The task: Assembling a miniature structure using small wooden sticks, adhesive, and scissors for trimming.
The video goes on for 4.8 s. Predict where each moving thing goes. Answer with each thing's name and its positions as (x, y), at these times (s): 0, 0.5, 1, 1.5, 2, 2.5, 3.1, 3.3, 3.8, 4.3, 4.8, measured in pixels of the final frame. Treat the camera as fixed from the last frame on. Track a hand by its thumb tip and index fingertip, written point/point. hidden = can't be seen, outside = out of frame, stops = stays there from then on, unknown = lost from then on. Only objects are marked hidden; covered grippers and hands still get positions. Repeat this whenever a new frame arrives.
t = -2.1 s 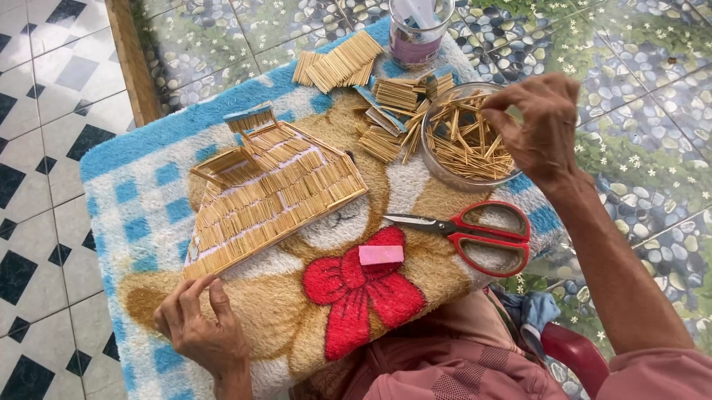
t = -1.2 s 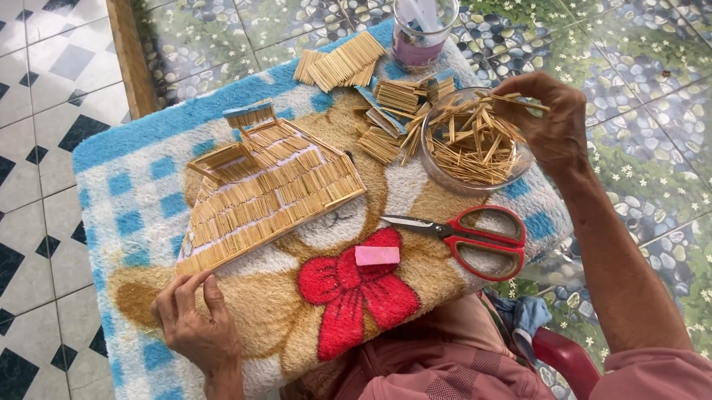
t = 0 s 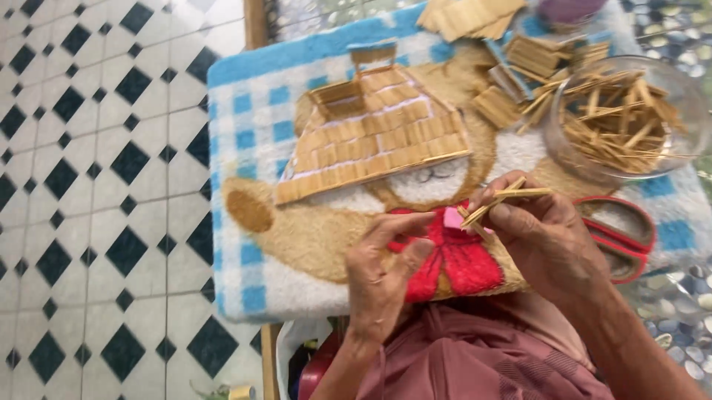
small bunch of wooden sticks: (489, 204) (450, 228) (452, 235) (431, 259) (444, 245) (448, 250) (404, 243) (388, 238) (414, 237) (424, 237) (424, 243)
flat wooden stick strip: (523, 193) (481, 213) (477, 213) (464, 219) hidden hidden (438, 266) (452, 265) (631, 108) hidden hidden
left hand: (432, 241)/(432, 217) (442, 251)/(432, 237) (441, 253)/(437, 246) (433, 264)/(435, 253) (438, 256)/(433, 239) (442, 259)/(438, 253) (404, 244)/(406, 239) (380, 235)/(384, 231) (405, 236)/(407, 227) (425, 242)/(421, 236) (423, 242)/(428, 225)
right hand: (495, 215)/(490, 202) (460, 233)/(460, 225) (465, 228)/(455, 229) (461, 236)/(447, 244) (429, 269)/(433, 251) (439, 270)/(439, 257) (431, 267)/(443, 277) (446, 268)/(453, 276) (621, 111)/(624, 94) (437, 260)/(435, 247) (474, 239)/(471, 225)

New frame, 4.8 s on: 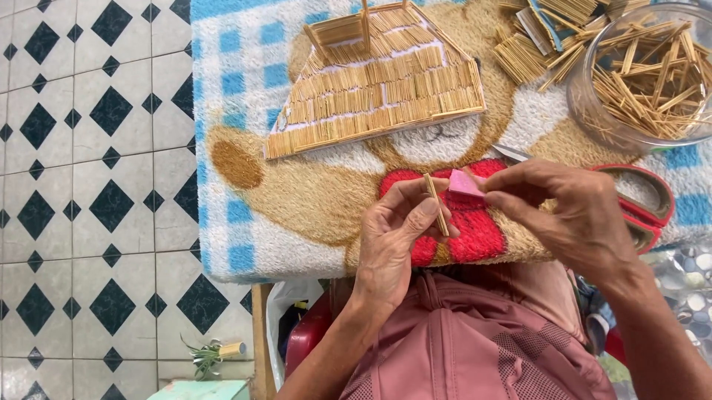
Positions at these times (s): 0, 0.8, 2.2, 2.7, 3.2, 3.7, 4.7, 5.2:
small bunch of wooden sticks: (436, 204) (450, 199) (490, 236) (484, 241) (499, 247) (497, 246) (474, 250) (468, 256)
left hand: (435, 203)/(441, 185) (459, 219)/(454, 190) (497, 269)/(489, 228) (489, 261)/(484, 223) (515, 283)/(506, 239) (501, 279)/(495, 236) (477, 264)/(475, 234) (481, 275)/(469, 253)
right hand: (490, 204)/(487, 189) (462, 196)/(466, 193) (526, 229)/(518, 221) (488, 236)/(498, 236) (514, 243)/(507, 239) (504, 245)/(498, 243) (512, 242)/(537, 234) (506, 268)/(511, 260)

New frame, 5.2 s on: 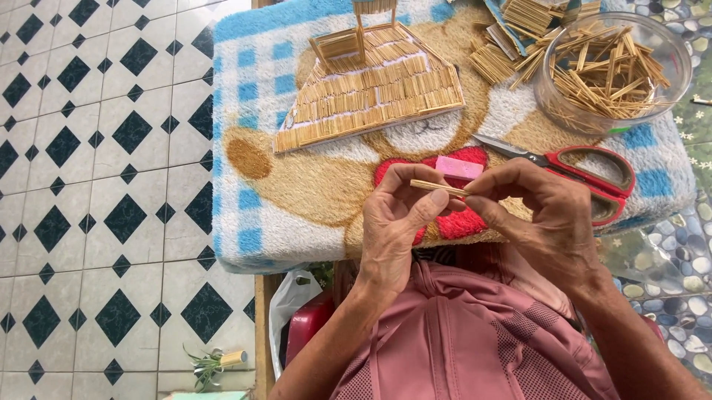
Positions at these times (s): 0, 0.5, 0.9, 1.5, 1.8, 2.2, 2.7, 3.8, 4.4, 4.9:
pink sanding block: (459, 169) (459, 169) (453, 165) (454, 147) (465, 142) (447, 180) (446, 211) (473, 212) (509, 203) (462, 224)
small bunch of wooden sticks: (438, 188) (467, 185) (418, 188) (418, 195) (421, 196) (410, 200) (405, 219) (432, 235) (456, 227) (432, 209)
left hand: (446, 194)/(438, 181) (452, 201)/(450, 189) (418, 211)/(418, 192) (415, 219)/(418, 180) (417, 219)/(421, 178) (414, 220)/(418, 209) (414, 229)/(407, 217) (441, 246)/(427, 231) (443, 253)/(444, 240) (432, 239)/(434, 217)
right hand: (471, 201)/(475, 193) (501, 173)/(499, 145) (462, 173)/(461, 162) (472, 164)/(464, 151) (468, 174)/(472, 158) (468, 208)/(465, 175) (464, 238)/(458, 197) (464, 232)/(477, 208) (506, 201)/(525, 187) (465, 234)/(470, 214)

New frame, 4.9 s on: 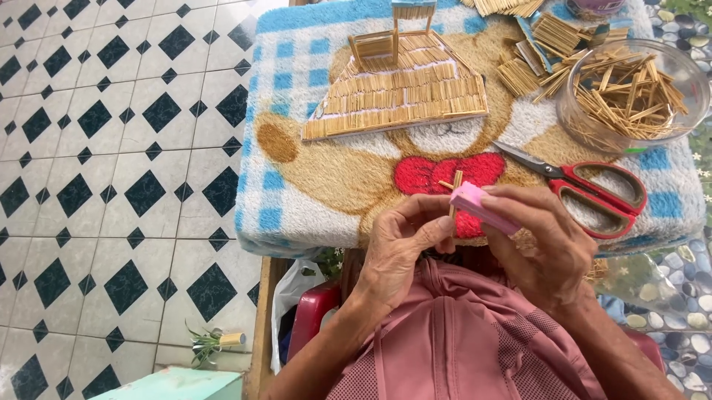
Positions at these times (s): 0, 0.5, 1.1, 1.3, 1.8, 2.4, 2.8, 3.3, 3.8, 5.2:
pink sanding block: (484, 208) (493, 188) (480, 192) (509, 167) (491, 158) (487, 157) (451, 200) (460, 188) (490, 171) (492, 170)
small bunch of wooden sticks: (455, 197) (450, 195) (453, 194) (450, 194) (451, 197) (450, 197) (445, 196) (443, 207) (449, 201) (457, 211)
left hand: (452, 223)/(455, 205) (448, 217)/(451, 185) (449, 224)/(451, 195) (449, 220)/(449, 196) (448, 221)/(450, 196) (450, 224)/(448, 202) (450, 224)/(444, 202) (442, 221)/(439, 205) (443, 223)/(442, 207) (456, 228)/(452, 220)
right hand: (484, 222)/(491, 201) (490, 206)/(510, 177) (482, 212)/(493, 190) (508, 182)/(529, 162) (501, 169)/(505, 155) (496, 172)/(501, 159) (457, 215)/(459, 205) (463, 206)/(476, 195) (492, 182)/(498, 174) (465, 216)/(463, 215)

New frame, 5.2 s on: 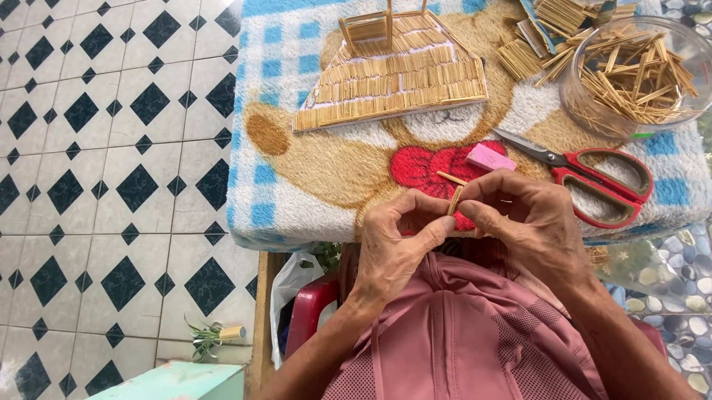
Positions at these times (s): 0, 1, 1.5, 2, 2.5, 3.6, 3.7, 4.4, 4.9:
small bunch of wooden sticks: (455, 201) (464, 205) (462, 204) (466, 206) (457, 198) (468, 206) (468, 205) (458, 205) (450, 215)
left hand: (455, 220)/(450, 211) (458, 219)/(457, 212) (459, 220)/(455, 212) (465, 222)/(461, 214) (464, 219)/(456, 188) (477, 226)/(472, 192) (474, 228)/(470, 191) (455, 217)/(460, 192) (447, 211)/(452, 187)
right hand: (464, 207)/(461, 206) (464, 218)/(475, 205) (464, 211)/(465, 200) (468, 211)/(468, 200) (472, 192)/(474, 193) (487, 201)/(487, 202) (484, 199)/(483, 200) (467, 204)/(469, 205) (464, 205)/(469, 206)

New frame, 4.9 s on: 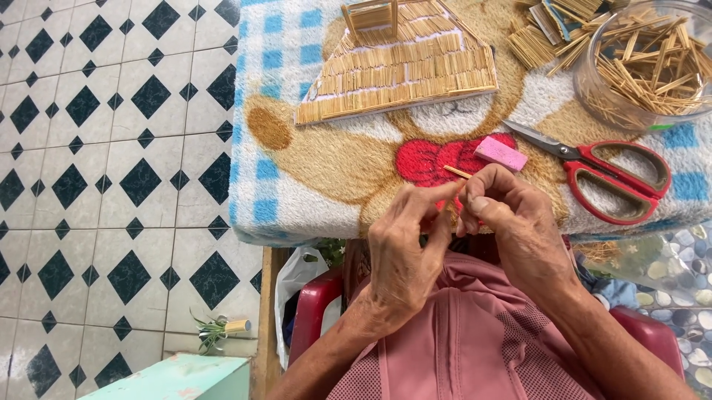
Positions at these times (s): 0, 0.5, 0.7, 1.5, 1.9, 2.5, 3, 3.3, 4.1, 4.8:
small bunch of wooden sticks: (454, 212) (445, 189) (452, 192) (447, 198) (441, 198) (404, 172) (407, 181) (423, 183) (421, 195) (419, 200)
left hand: (450, 208)/(456, 183) (449, 211)/(447, 186) (453, 215)/(449, 194) (445, 200)/(436, 195) (441, 199)/(436, 198) (379, 179)/(378, 173) (401, 186)/(396, 176) (415, 188)/(409, 177) (422, 198)/(417, 191) (418, 201)/(412, 196)
right hand: (468, 202)/(474, 203) (481, 186)/(490, 191) (475, 186)/(477, 171) (458, 196)/(461, 193) (452, 203)/(448, 194) (423, 179)/(424, 170) (428, 183)/(427, 175) (443, 188)/(448, 179) (438, 200)/(442, 190) (434, 217)/(433, 215)

